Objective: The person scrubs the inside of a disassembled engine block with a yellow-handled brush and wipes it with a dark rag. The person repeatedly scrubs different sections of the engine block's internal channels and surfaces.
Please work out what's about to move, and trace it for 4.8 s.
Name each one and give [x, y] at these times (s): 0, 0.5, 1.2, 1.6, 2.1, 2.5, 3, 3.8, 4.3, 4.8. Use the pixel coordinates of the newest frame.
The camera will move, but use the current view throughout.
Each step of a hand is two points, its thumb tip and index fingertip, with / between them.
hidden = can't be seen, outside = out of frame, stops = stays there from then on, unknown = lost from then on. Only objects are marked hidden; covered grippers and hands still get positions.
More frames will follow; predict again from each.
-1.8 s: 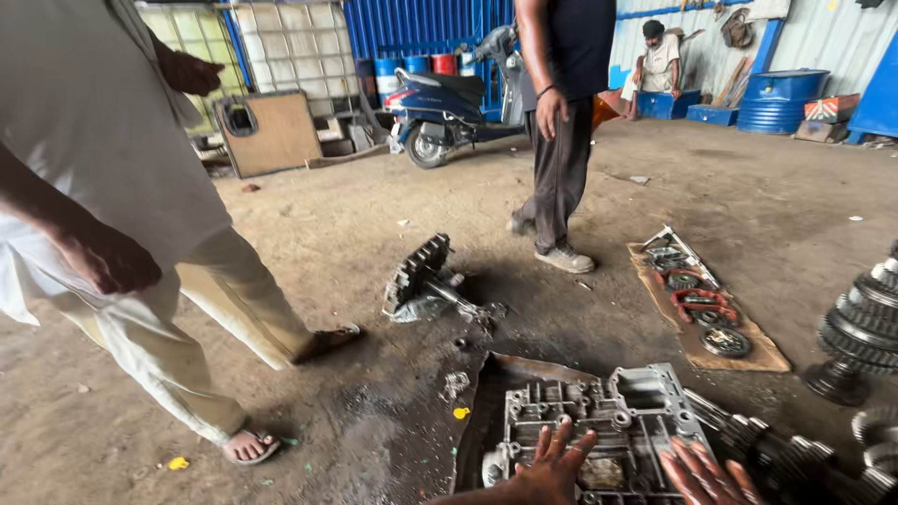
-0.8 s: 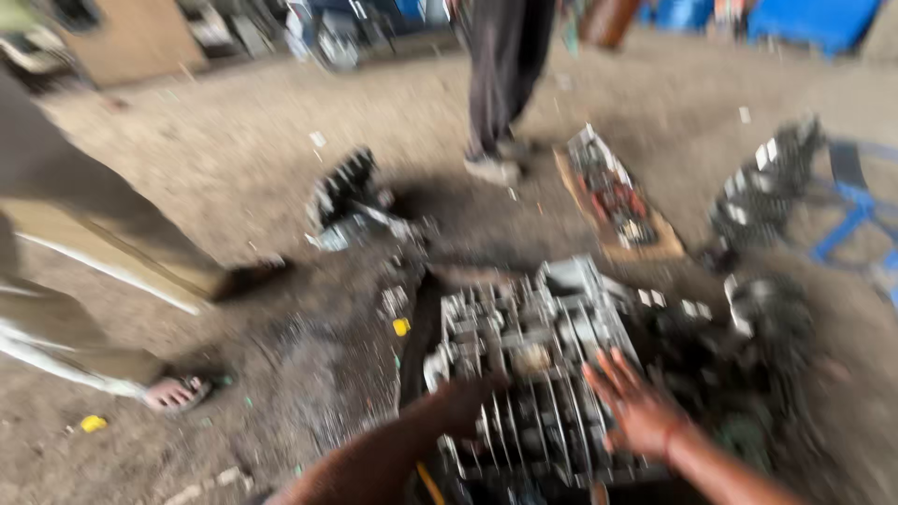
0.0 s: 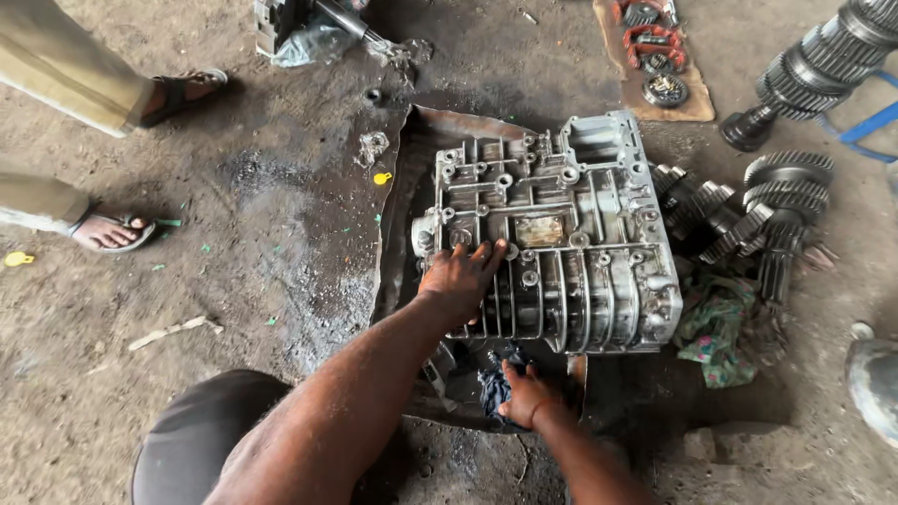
dark blue rag: [501, 389] [524, 369] [504, 361] [547, 299] [581, 308] [536, 295] [494, 258] [513, 271] [531, 291] [539, 391]
left hand: [469, 328]/[500, 246] [475, 329]/[505, 247] [492, 304]/[501, 246] [521, 254]/[525, 246] [564, 257]/[567, 265] [524, 270]/[517, 242] [497, 320]/[494, 281] [498, 321]/[498, 293] [481, 287]/[474, 252] [501, 298]/[483, 242]
right hand: [505, 410]/[508, 372] [517, 366]/[535, 364] [519, 356]/[529, 344] [579, 290]/[561, 260] [621, 275]/[550, 259] [534, 286]/[529, 259] [498, 265]/[491, 246] [494, 294]/[506, 255] [536, 329]/[517, 287] [537, 414]/[539, 388]

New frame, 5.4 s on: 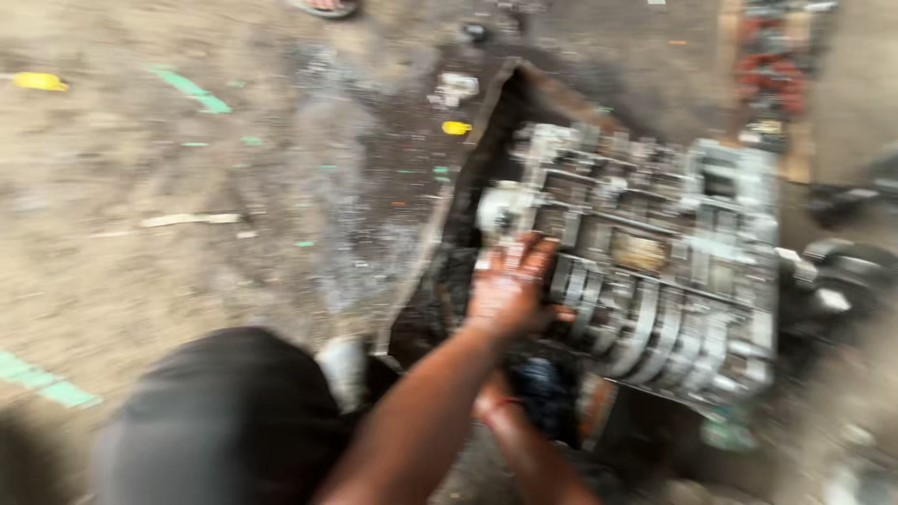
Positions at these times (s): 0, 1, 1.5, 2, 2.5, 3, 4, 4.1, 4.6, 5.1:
yellow-handled scraping tool: hidden [560, 415] [744, 334] [737, 316] [796, 280] [769, 268] [706, 274] [704, 264] [699, 260] [695, 266]
left hand: [568, 320]/[551, 238] [544, 315]/[537, 232] [537, 328]/[532, 227] [532, 318]/[536, 229] [527, 319]/[537, 232] [530, 316]/[538, 231] stops
right hand: [465, 383]/[472, 368] [567, 419]/[570, 404] [702, 308]/[706, 316] [648, 294]/[657, 292] [690, 268]/[698, 269] [685, 262]/[691, 263] [620, 280]/[628, 274] [619, 280]/[625, 278] [614, 278]/[621, 278] [613, 275]/[621, 272]

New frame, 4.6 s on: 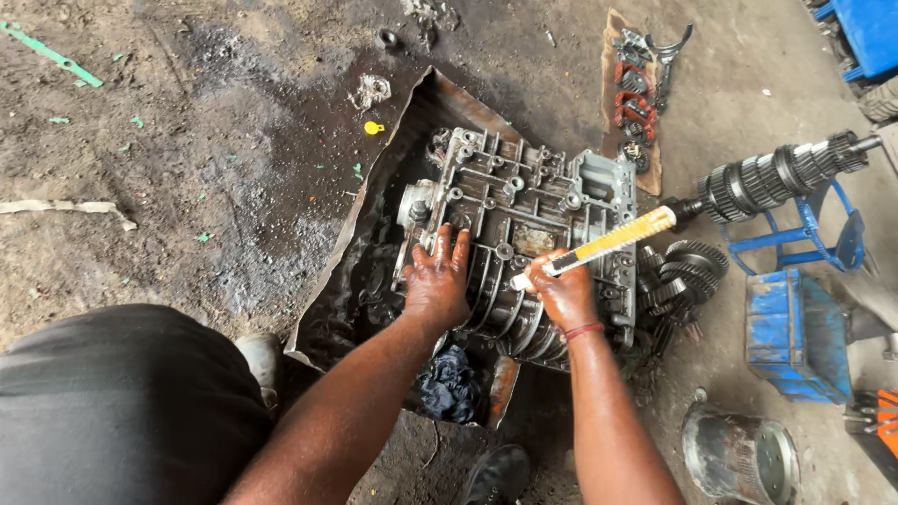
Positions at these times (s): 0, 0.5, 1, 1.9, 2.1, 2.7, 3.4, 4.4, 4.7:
yellow-handled scraping tool: [595, 248] [594, 255] [597, 228] [555, 202] [550, 196] [515, 289] [503, 387] [473, 422] [542, 375]
left hand: [457, 308]/[460, 229] [454, 306]/[459, 232] [457, 305]/[460, 233] [457, 299]/[462, 231] [460, 298]/[461, 230] [466, 291]/[463, 225] [449, 306]/[467, 251] [463, 305]/[461, 260] [469, 297]/[460, 261]
right hand: [528, 272]/[534, 271] [527, 269]/[534, 266] [533, 238]/[540, 235] [512, 238]/[517, 235] [508, 237]/[509, 237] [489, 277]/[494, 289] [486, 386]/[483, 377] [474, 382]/[453, 358] [492, 398]/[464, 376]

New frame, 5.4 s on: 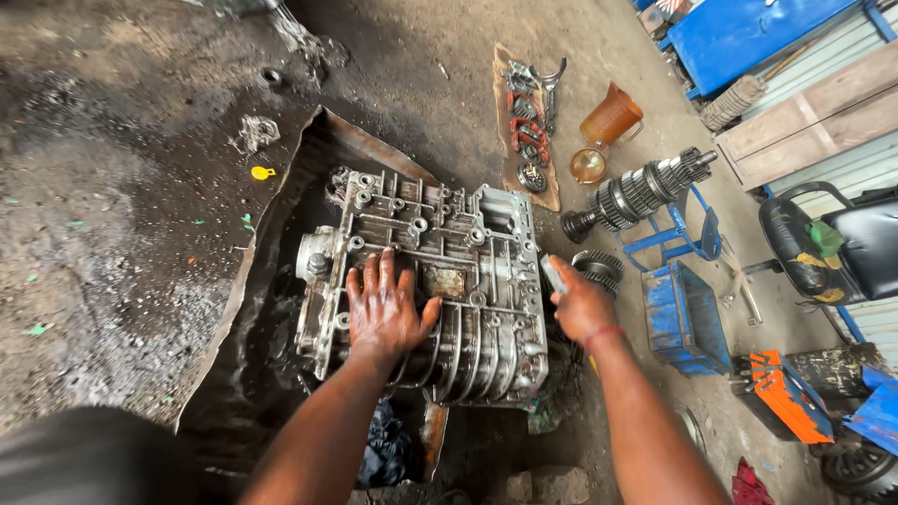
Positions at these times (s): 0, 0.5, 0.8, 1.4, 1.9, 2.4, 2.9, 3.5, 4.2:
yellow-handled scraping tool: [572, 311] hidden hidden hidden [606, 235] [608, 234] [622, 238] [607, 245] [591, 252]
right hand: [556, 302]/[554, 262] [553, 238]/[541, 219] [546, 233]/[537, 230] [547, 225]/[540, 224] [559, 228]/[537, 219] [543, 212]/[557, 220] [564, 238]/[537, 229] [547, 224]/[534, 208] [561, 228]/[544, 216]

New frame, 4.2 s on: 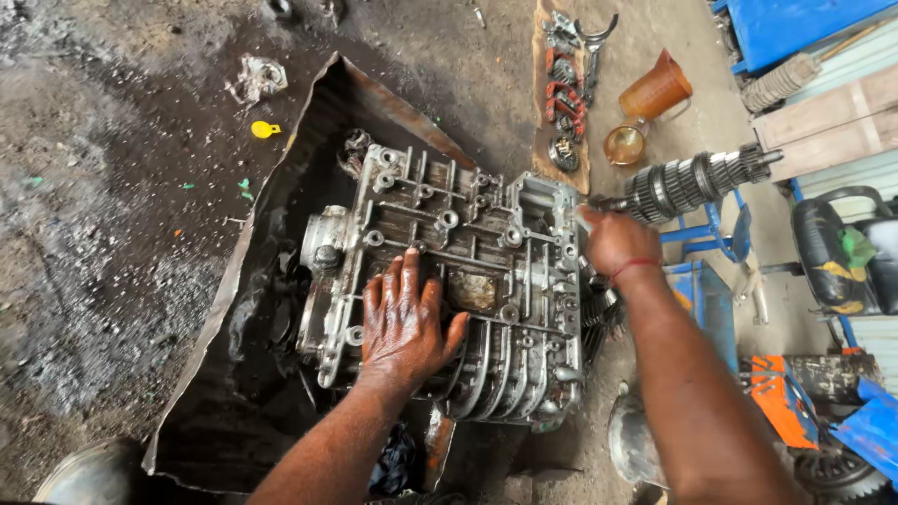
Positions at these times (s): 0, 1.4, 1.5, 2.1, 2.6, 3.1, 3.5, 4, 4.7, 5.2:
yellow-handled scraping tool: [634, 261] [605, 304] [591, 304] [607, 249] [639, 281] [616, 279] [643, 285] [620, 278] [609, 276] [608, 317]
right hand: [606, 229]/[588, 210] [582, 254]/[585, 234] [584, 252]/[590, 231] [595, 246]/[598, 213] [583, 237]/[590, 246] [590, 249]/[586, 230] [582, 238]/[584, 242] [591, 247]/[587, 231] [604, 287]/[604, 261] [589, 287]/[583, 256]

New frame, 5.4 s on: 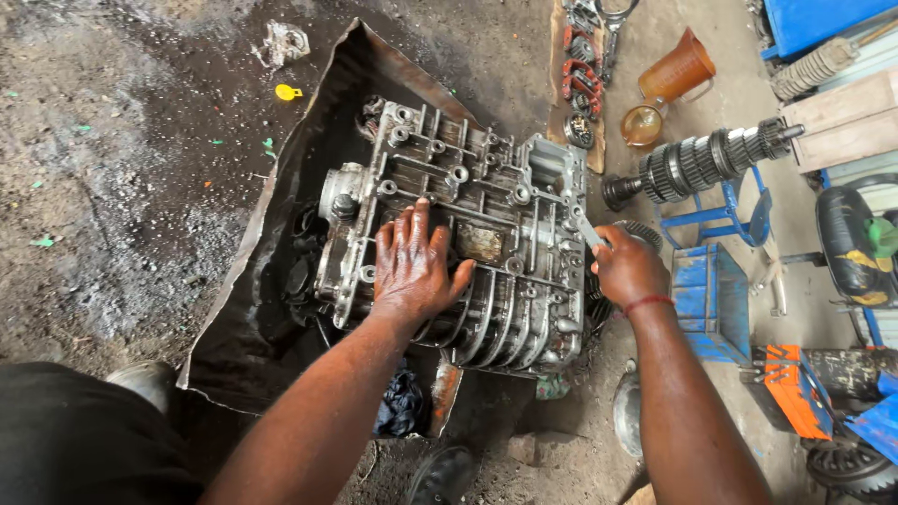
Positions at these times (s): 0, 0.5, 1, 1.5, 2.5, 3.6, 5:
dark blue rag: [401, 403] [401, 403] [401, 403] [401, 403] [401, 403] hidden [509, 396]
yellow-handled scraping tool: [606, 255] [667, 273] [667, 272] [665, 241] [664, 227] [435, 465] hidden
left hand: [468, 264]/[438, 229] [468, 265]/[437, 231] [469, 265]/[438, 231] [471, 263]/[439, 227] [469, 261]/[439, 228] [488, 255]/[457, 219] [476, 255]/[445, 224]
right hand: [598, 251]/[597, 238] [602, 236]/[601, 230] [605, 229]/[607, 229] [605, 206]/[606, 207] [593, 201]/[596, 196] [383, 406]/[378, 378] [506, 378]/[479, 344]

